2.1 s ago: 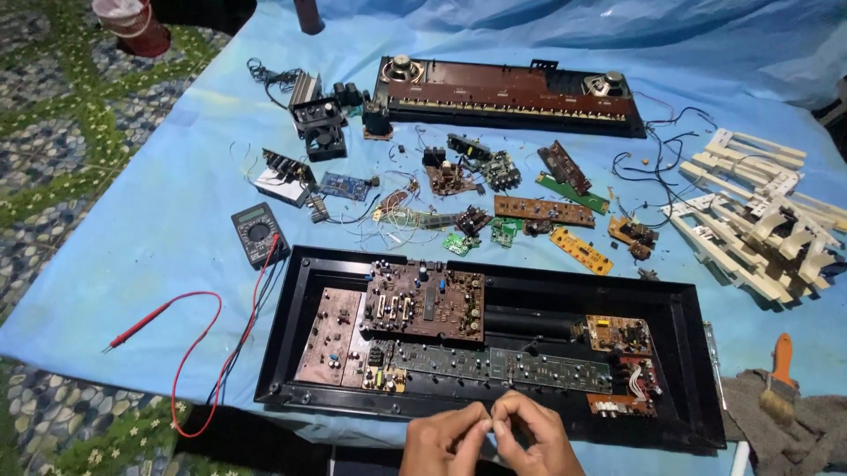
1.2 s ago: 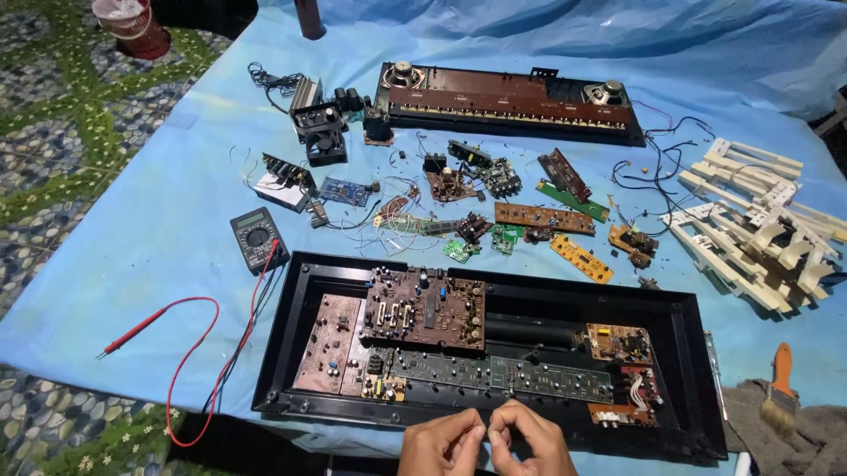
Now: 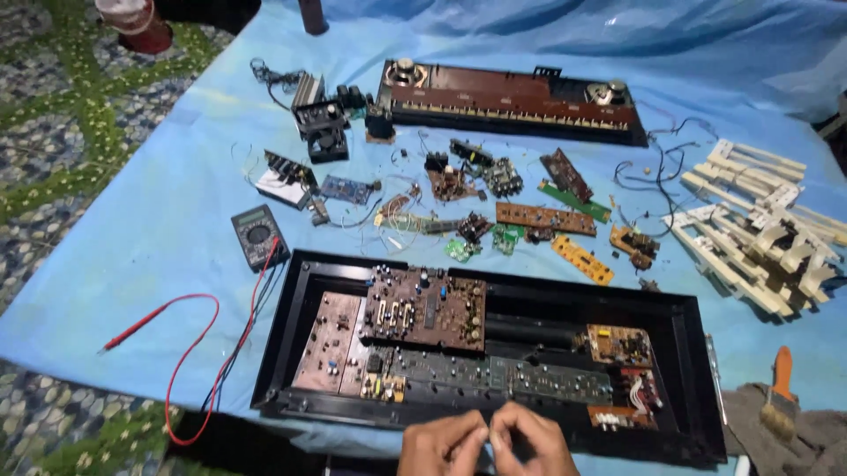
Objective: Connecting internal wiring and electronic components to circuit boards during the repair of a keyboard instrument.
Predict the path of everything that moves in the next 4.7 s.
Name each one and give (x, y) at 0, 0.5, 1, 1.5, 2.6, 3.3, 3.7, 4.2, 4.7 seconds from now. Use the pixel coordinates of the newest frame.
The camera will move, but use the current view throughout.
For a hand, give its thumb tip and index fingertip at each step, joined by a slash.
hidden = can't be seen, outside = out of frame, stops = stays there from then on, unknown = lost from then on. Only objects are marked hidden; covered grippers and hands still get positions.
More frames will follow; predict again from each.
right hand: (496, 441)/(498, 441) (494, 439)/(495, 440) (492, 441)/(493, 440) (495, 442)/(496, 440) (496, 437)/(495, 436) (496, 445)/(497, 445) (500, 444)/(498, 443) (498, 448)/(499, 449) outside

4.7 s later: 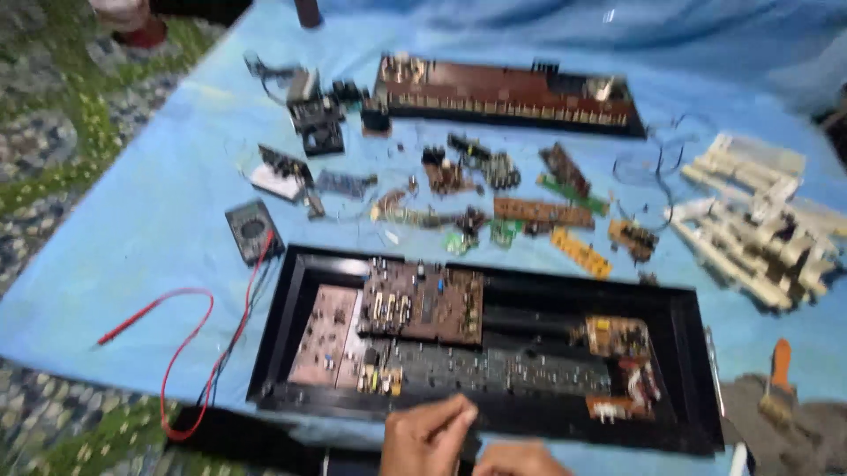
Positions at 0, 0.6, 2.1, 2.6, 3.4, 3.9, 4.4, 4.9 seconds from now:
thin red wire: hidden (492, 412) (506, 452) (504, 455) (537, 406) (546, 413) stops
left hand: (465, 419)/(469, 414) (475, 399)/(491, 401) (492, 449)/(508, 463) (492, 456)/(505, 472) (494, 403)/(506, 396) (494, 410)/(510, 397) (497, 412)/(509, 403) (505, 408)/(508, 410)
right hand: outside (503, 438)/(502, 419) (514, 458)/(513, 455) (513, 460)/(510, 454) (575, 420)/(574, 415) (579, 426)/(578, 419) (575, 427)/(576, 420) (571, 427)/(571, 420)

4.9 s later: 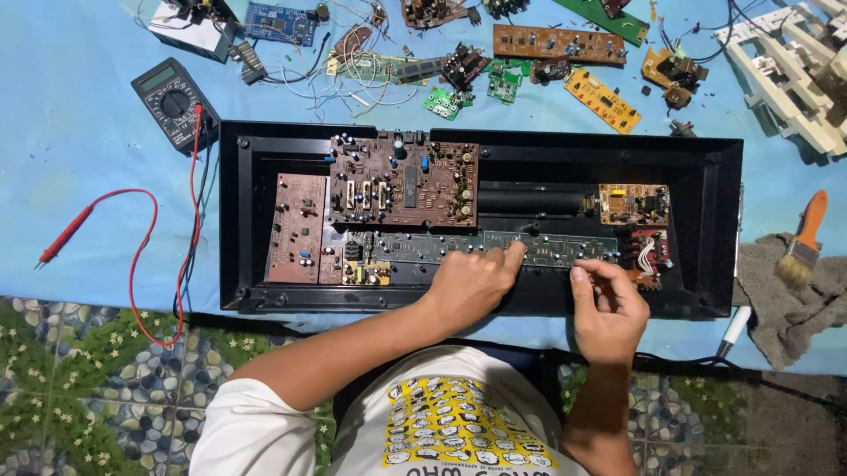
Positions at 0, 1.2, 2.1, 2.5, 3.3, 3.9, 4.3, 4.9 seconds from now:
thin red wire: (548, 263) (531, 266) (528, 264) (519, 266) (528, 230) (541, 262) (540, 270) (538, 292)
left hand: (502, 256)/(505, 256) (510, 270)/(524, 265) (516, 270)/(522, 257) (506, 272)/(505, 267) (496, 253)/(499, 236) (519, 255)/(516, 244) (521, 269)/(528, 263) (501, 281)/(505, 275)
right hand: (575, 271)/(576, 264) (542, 266)/(543, 262) (532, 269)/(527, 272) (525, 273)/(520, 276) (563, 263)/(560, 260) (544, 266)/(551, 256) (544, 277)/(544, 274) (567, 301)/(567, 304)

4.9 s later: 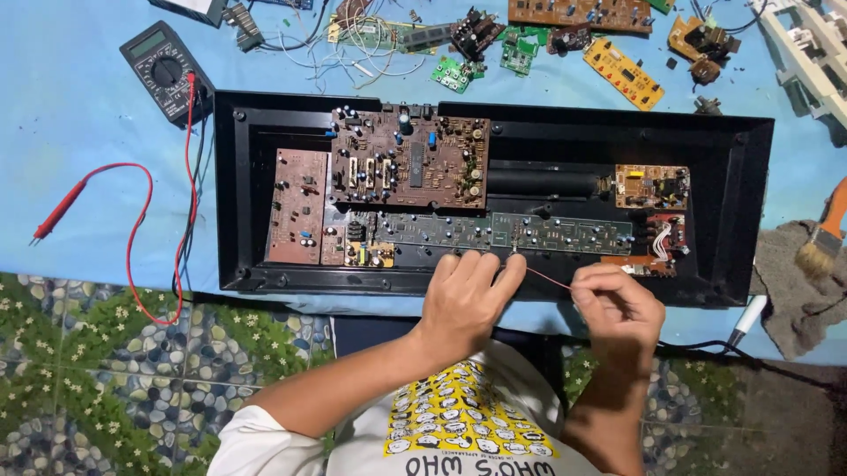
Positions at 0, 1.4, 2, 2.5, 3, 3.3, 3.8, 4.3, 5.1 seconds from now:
thin red wire: (548, 278) (541, 293) (399, 248) (396, 247) (397, 250) (413, 275) (460, 247) stops
left hand: (512, 267)/(516, 260) (469, 290)/(474, 280) (371, 274)/(376, 266) (365, 266)/(369, 256) (370, 269)/(371, 258) (399, 280)/(403, 270) (426, 269)/(431, 258) (438, 265)/(441, 255) (441, 267)/(444, 259)
right hand: (576, 286)/(576, 288) (581, 243)/(585, 245) (430, 231)/(425, 228) (428, 234)/(423, 234) (427, 242)/(423, 239) (429, 283)/(420, 281) (492, 244)/(490, 242) (483, 237)/(482, 237) (485, 235)/(481, 238)

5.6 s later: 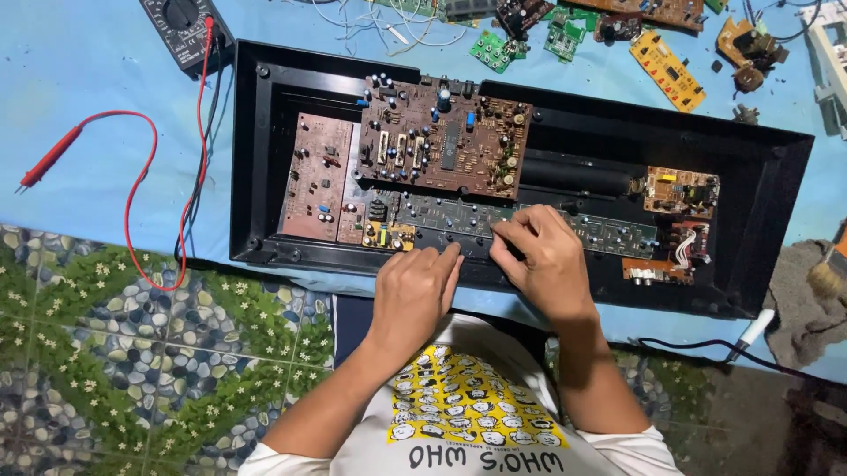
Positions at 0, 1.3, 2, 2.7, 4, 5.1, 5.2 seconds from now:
thin red wire: (475, 235) (476, 236) (475, 234) (476, 233) (480, 227) (493, 259) (492, 261)
left hand: (458, 257)/(458, 249) (456, 258)/(457, 250) (455, 259)/(457, 252) (457, 262)/(461, 252) (468, 255)/(469, 237) (483, 265)/(488, 258) (483, 267)/(487, 260)
right hand: (501, 233)/(498, 235) (500, 227)/(498, 229) (502, 222)/(499, 222) (501, 222)/(497, 225) (495, 218)/(491, 218) (502, 260)/(497, 259) (503, 264)/(497, 262)

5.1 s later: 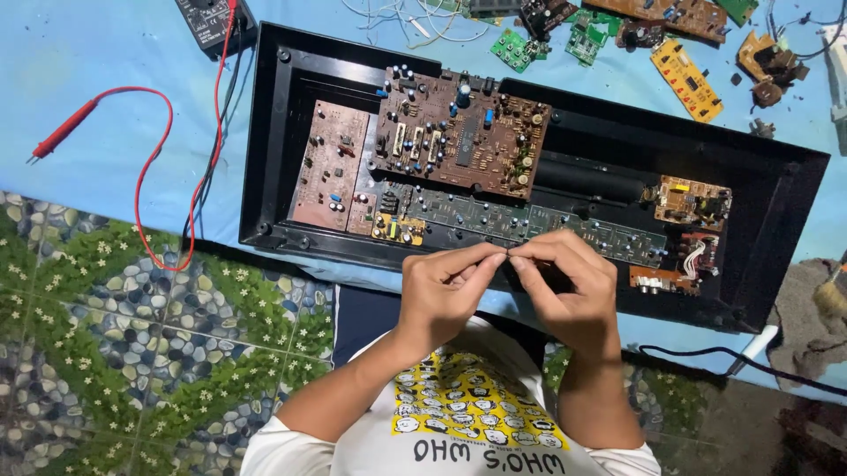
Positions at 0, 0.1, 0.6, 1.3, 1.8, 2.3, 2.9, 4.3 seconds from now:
thin red wire: (507, 253) (506, 255) (507, 232) (493, 228) (496, 232) (486, 256) (481, 261) (487, 232)
left hand: (497, 258)/(503, 252) (497, 260)/(502, 254) (453, 242)/(460, 230) (460, 252)/(468, 243) (442, 249)/(459, 241) (468, 273)/(469, 253) (471, 267)/(471, 254) (456, 256)/(465, 245)
right hand: (516, 255)/(511, 253) (516, 259)/(511, 257) (567, 233)/(563, 234) (520, 215)/(519, 213) (525, 229)/(521, 225) (503, 258)/(498, 254) (493, 265)/(489, 259) (517, 217)/(516, 214)

